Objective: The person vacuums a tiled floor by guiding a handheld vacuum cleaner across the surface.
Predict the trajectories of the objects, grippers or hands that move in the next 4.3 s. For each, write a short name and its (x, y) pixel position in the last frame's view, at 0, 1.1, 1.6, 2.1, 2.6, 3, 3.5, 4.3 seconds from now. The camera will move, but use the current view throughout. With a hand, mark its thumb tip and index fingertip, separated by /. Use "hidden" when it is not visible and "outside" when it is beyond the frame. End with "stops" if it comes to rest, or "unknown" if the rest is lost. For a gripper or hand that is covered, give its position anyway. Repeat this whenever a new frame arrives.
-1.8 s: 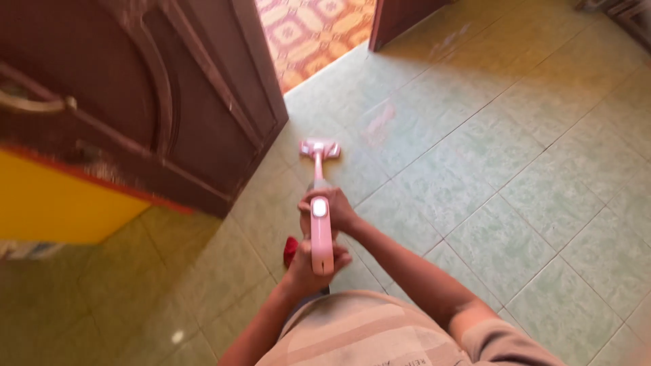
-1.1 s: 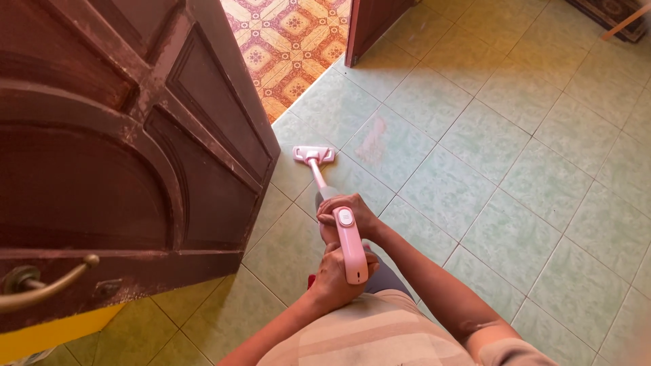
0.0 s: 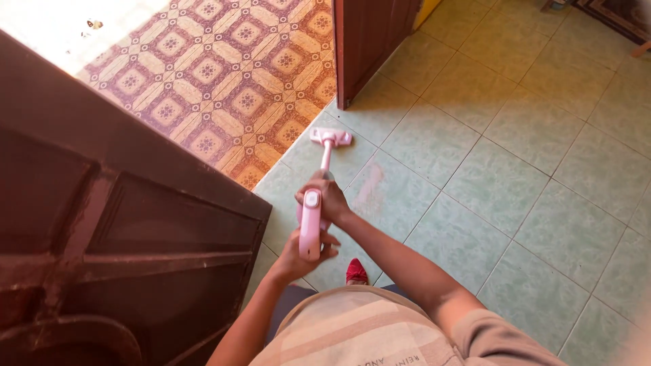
pink stick vacuum cleaner: (314, 195) (337, 141) (368, 173) (397, 219) (426, 219) (460, 235) (501, 258) outside
left hand: (335, 253)/(334, 246) (328, 185)/(331, 181) (334, 220)/(339, 216) (361, 282)/(378, 268) (400, 273)/(405, 268) (415, 279)/(422, 277) (462, 314)/(478, 304) outside
right hand: (298, 196)/(302, 195) (324, 138)/(326, 140) (352, 169)/(357, 168) (372, 209)/(377, 209) (405, 207)/(409, 209) (436, 224)/(441, 220) (470, 237)/(471, 240) (550, 341)/(554, 342)

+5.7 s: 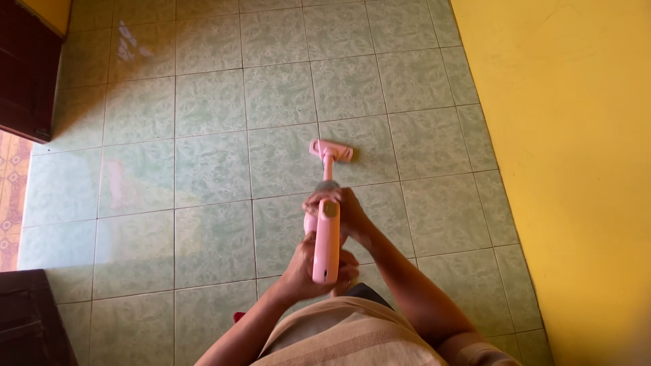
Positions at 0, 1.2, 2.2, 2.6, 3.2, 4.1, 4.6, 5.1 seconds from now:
pink stick vacuum cleaner: (329, 203) (364, 350) (427, 339) outside outside outside outside outside
left hand: (348, 272)/(343, 270) outside outside outside outside outside outside outside
right hand: (306, 208)/(312, 206) (333, 344)/(336, 340) (398, 327)/(399, 324) outside outside outside outside outside

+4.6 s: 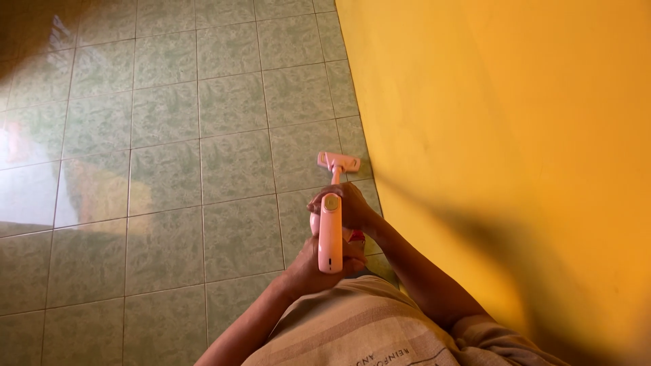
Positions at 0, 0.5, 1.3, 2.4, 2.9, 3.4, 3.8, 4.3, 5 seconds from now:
pink stick vacuum cleaner: (332, 200) (349, 153) (344, 117) outside outside outside outside outside outside
left hand: (357, 268)/(356, 261) (378, 200)/(370, 202) (375, 170)/(363, 168) (337, 30)/(331, 34) (344, 1)/(334, 6) outside outside outside outside
right hand: (313, 208)/(318, 207) (333, 163)/(336, 162) (330, 129)/(331, 127) (303, 11)/(304, 5) outside outside outside outside outside

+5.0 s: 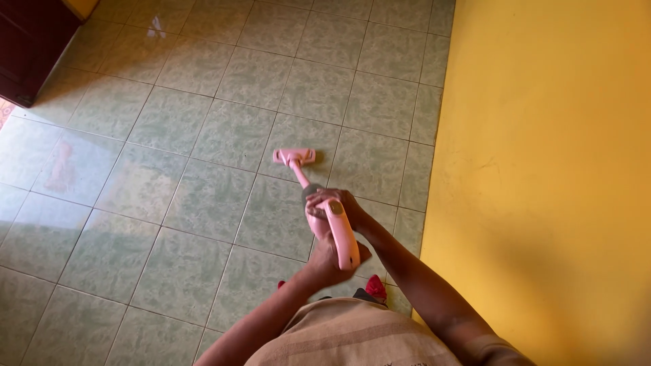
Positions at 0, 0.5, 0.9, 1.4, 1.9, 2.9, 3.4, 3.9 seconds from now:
pink stick vacuum cleaner: (328, 204) (292, 211) (269, 195) (255, 154) (237, 93) (216, 70) (168, 76) (120, 98)
left hand: (362, 257)/(359, 255) (324, 268)/(311, 273) (295, 238)/(291, 240) (282, 192)/(276, 194) (268, 124)/(268, 115) (247, 105)/(242, 105) (202, 107)/(194, 110) (133, 139)/(119, 142)
right hand: (308, 212)/(310, 207) (276, 220)/(279, 215) (253, 205)/(260, 201) (241, 167)/(248, 164) (229, 116)/(229, 115) (204, 83)/(206, 83) (157, 90)/(162, 90) (113, 114)/(122, 116)

